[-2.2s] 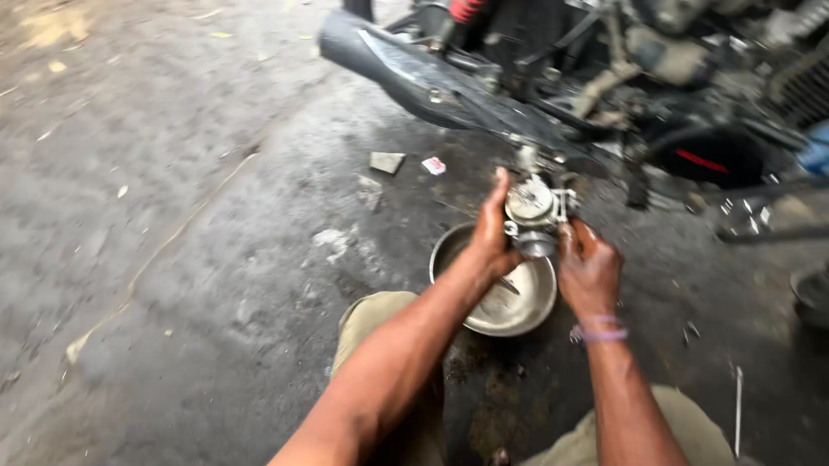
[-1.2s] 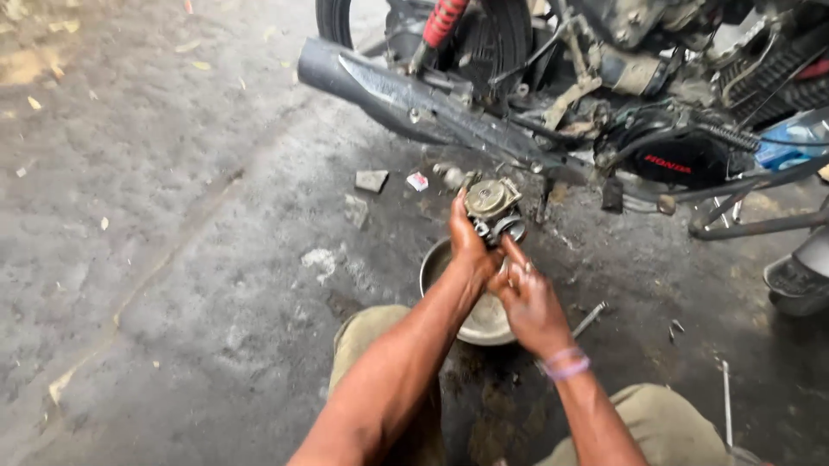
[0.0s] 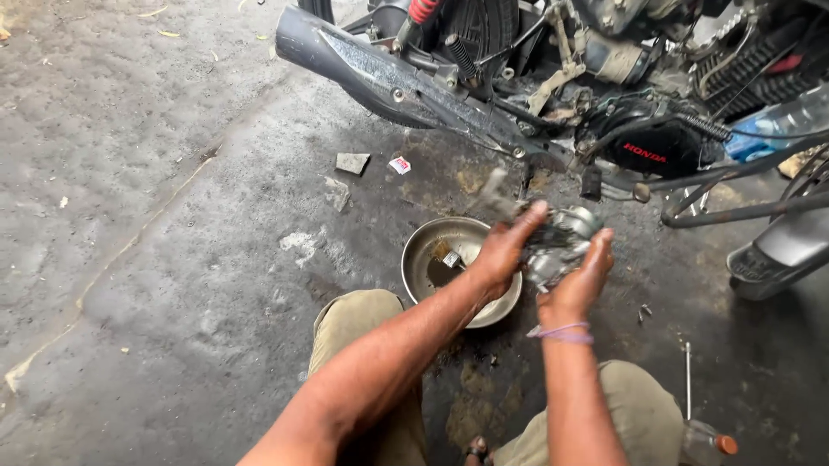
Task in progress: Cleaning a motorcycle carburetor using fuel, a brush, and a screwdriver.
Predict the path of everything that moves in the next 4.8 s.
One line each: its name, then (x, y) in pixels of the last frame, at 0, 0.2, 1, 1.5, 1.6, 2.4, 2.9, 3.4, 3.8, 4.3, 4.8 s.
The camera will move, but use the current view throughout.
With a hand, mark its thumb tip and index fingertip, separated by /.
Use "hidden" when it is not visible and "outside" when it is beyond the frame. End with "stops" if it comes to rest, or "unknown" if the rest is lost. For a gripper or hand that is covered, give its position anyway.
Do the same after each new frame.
metal carburetor: (554, 241) (566, 244) (565, 262) (556, 262) (557, 263) (538, 229) (584, 230) (615, 239) (558, 212) (509, 234) (545, 222)
left hand: (538, 208)/(549, 213) (559, 235)/(542, 199) (558, 226)/(574, 219) (565, 233)/(573, 233) (560, 219)/(570, 231) (517, 181)/(528, 195) (547, 241)/(537, 172) (574, 254)/(573, 216) (529, 223)/(532, 222) (473, 252)/(471, 247) (510, 212)/(508, 216)
right hand: (612, 235)/(591, 225) (615, 241)/(591, 225) (595, 249)/(575, 235) (592, 253)/(573, 240) (592, 253)/(572, 236) (594, 223)/(575, 215) (605, 242)/(588, 230) (607, 235)/(575, 219) (590, 229)/(577, 217) (605, 211)/(563, 197) (593, 215)/(574, 201)

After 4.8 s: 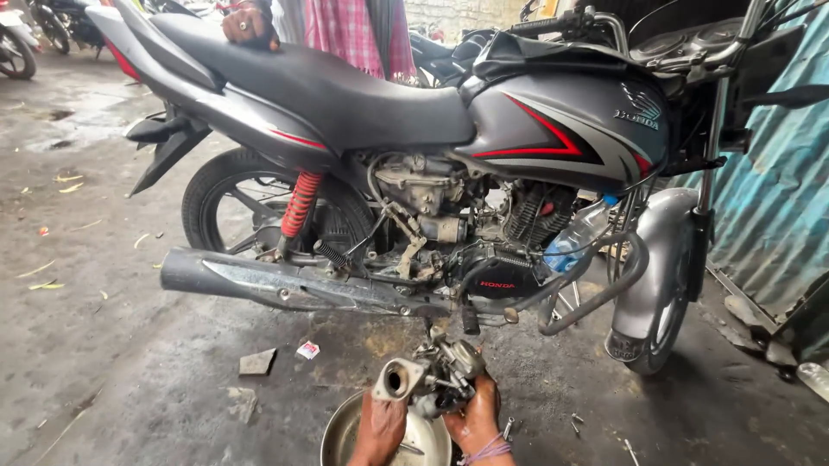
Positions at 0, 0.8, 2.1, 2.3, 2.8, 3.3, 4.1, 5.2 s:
metal carburetor: (440, 378) (430, 376) (385, 385) (385, 387) (392, 383) (390, 387) (379, 388) (365, 377)
left hand: (406, 380)/(408, 383) (379, 382)/(394, 384) (358, 372)/(381, 367) (359, 374)/(386, 364) (353, 363)/(385, 359) (362, 369)/(390, 355) (374, 382)/(385, 373) (350, 374)/(360, 365)
right hand: (477, 358)/(458, 351) (482, 364)/(459, 368) (414, 413)/(418, 395) (414, 413)/(419, 396) (416, 406)/(425, 390) (423, 405)/(424, 395) (403, 414)/(410, 392) (458, 385)/(464, 382)

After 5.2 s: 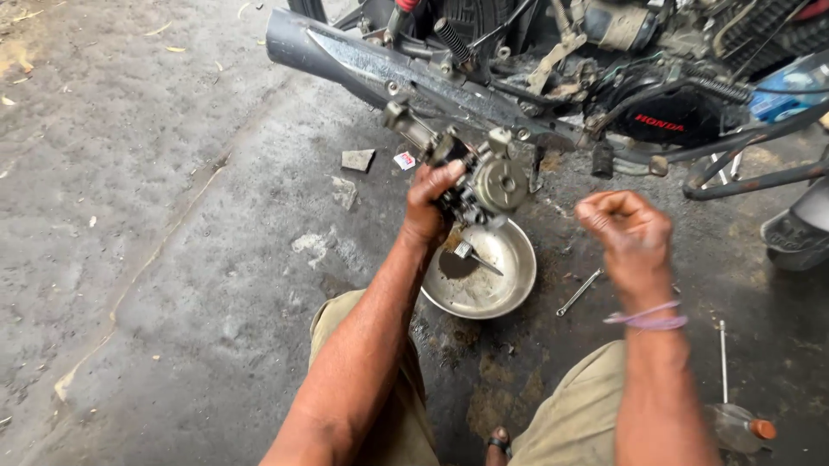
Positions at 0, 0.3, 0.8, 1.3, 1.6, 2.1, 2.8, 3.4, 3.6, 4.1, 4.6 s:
metal carburetor: (471, 176) (444, 159) (445, 170) (441, 191) (483, 182) (479, 212) (498, 195) (485, 209) (473, 184) (448, 196) (463, 199)
small paintbrush: (474, 256) (474, 256) (474, 256) (466, 252) (464, 254) (462, 258) (458, 266) stops
left hand: (456, 168)/(467, 162) (421, 145)/(445, 134) (429, 152)/(439, 152) (437, 168)/(437, 179) (474, 169)/(477, 164) (473, 188)/(475, 192) (505, 219)/(486, 185) (479, 208)/(481, 177) (464, 185)/(464, 159) (441, 191)/(439, 172) (454, 192)/(458, 174)
right hand: (576, 209)/(582, 207) (561, 231)/(578, 236) (487, 290)/(490, 289) (462, 261)/(459, 269) (497, 235)/(497, 240) (504, 206)/(497, 192) (518, 250)/(525, 227) (569, 241)/(584, 242) (539, 289)/(548, 286) (496, 343)/(501, 351) (577, 195)/(580, 186)

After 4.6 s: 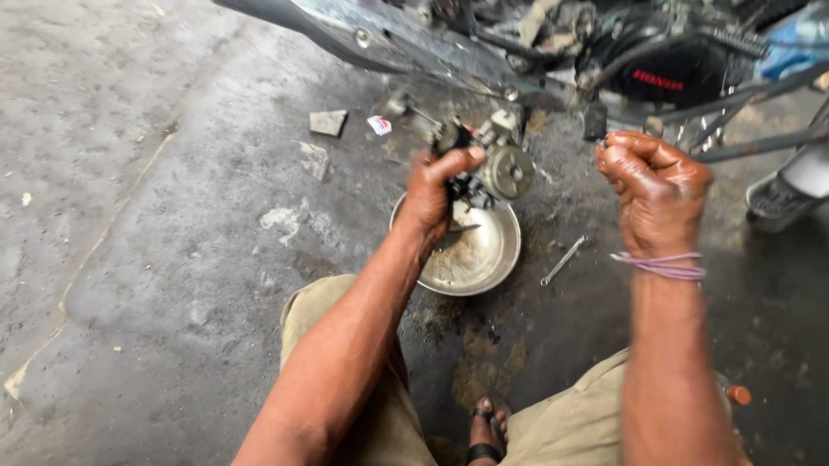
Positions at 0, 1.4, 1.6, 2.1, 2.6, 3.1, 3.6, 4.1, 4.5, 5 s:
metal carburetor: (479, 162) (483, 161) (496, 173) (469, 172) (482, 169) (465, 169) (489, 163) (487, 154) (477, 157) (483, 120)
small dark screw: (605, 142) (508, 211) (520, 209) (542, 208) (546, 190) (524, 205) (509, 216) (530, 352) stops
left hand: (469, 154)/(471, 132) (496, 189)/(476, 157) (502, 207)/(485, 151) (463, 169)/(468, 138) (474, 164)/(479, 134) (480, 170)/(471, 150) (503, 194)/(485, 142) (476, 149)/(479, 121) (469, 140)/(485, 136) (498, 121)/(485, 95)
right hand: (614, 155)/(618, 143) (520, 218)/(522, 212) (520, 223)/(530, 214) (564, 212)/(571, 198) (556, 207)/(553, 191) (523, 212)/(513, 197) (518, 215)/(515, 215) (653, 166)/(661, 144) (532, 203)/(524, 168) (523, 177)/(527, 151)

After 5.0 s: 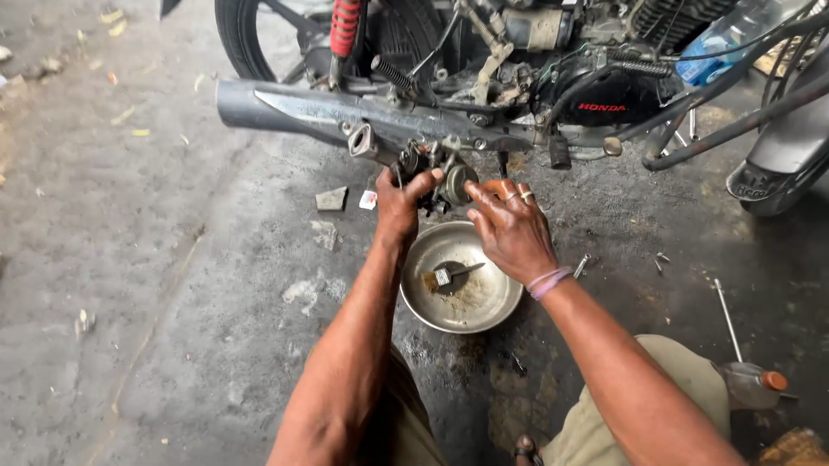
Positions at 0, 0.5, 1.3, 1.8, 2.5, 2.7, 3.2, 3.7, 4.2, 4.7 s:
metal carburetor: (430, 175) (402, 194) (427, 222) (432, 224) (438, 218) (438, 220) (429, 223) (429, 226) (432, 228) (438, 223)
small paintbrush: (452, 273) (452, 273) (469, 292) (487, 211) (498, 217) (497, 216) (496, 212) (476, 210) (466, 214) (490, 205)
left hand: (439, 173)/(428, 156) (390, 180)/(396, 179) (421, 207)/(424, 210) (443, 219)/(428, 213) (443, 213)/(429, 205) (447, 214)/(434, 206) (421, 204)/(413, 207) (422, 206)/(416, 213) (426, 202)/(423, 205) (432, 208)/(429, 214)
right hand: (471, 212)/(469, 191) (469, 304)/(469, 307) (460, 299)/(468, 301) (476, 206)/(470, 211) (483, 210)/(483, 219) (486, 205)/(482, 214) (483, 202)/(488, 205) (469, 199)/(476, 209) (459, 201)/(470, 208) (481, 190)/(488, 204)

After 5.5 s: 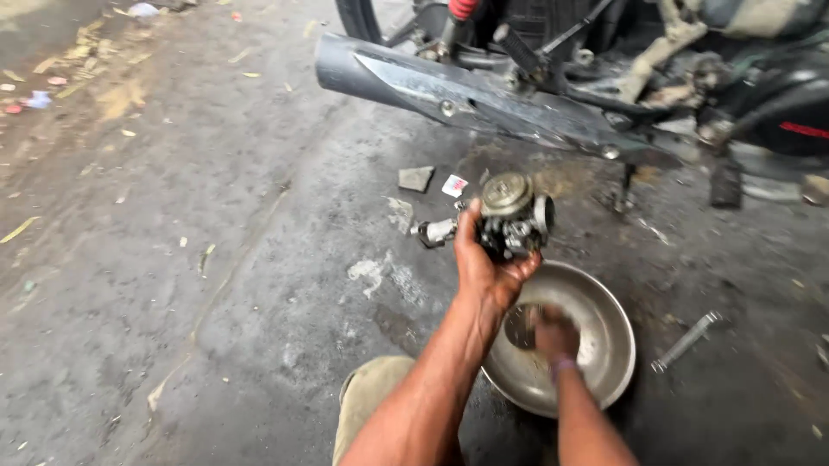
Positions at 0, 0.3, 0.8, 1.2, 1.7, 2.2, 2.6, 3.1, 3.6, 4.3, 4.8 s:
metal carburetor: (500, 220) (508, 209) (502, 221) (512, 228) (527, 226) (528, 230) (521, 232) (515, 219) (525, 211) (505, 221) (511, 218)
small paintbrush: (539, 324) (547, 332) (579, 250) (577, 260) (583, 249) (579, 270) (572, 273) (543, 263) (635, 247) (589, 262) (581, 260)
left hand: (473, 201)/(508, 201) (480, 193)/(514, 194) (495, 205)/(503, 207) (507, 208)/(502, 207) (519, 207)/(513, 205) (522, 206)/(520, 206) (520, 206)/(513, 203) (516, 202)/(507, 203) (505, 201)/(521, 189) (501, 200)/(517, 188) (506, 203)/(516, 195)
right hand: (533, 316)/(539, 312) (539, 330)/(545, 336) (555, 254)/(552, 234) (554, 268)/(549, 241) (563, 274)/(563, 248) (553, 276)/(554, 251) (563, 275)/(560, 252) (538, 274)/(528, 251) (605, 224)/(615, 210) (556, 251)/(557, 239) (549, 247)/(549, 241)

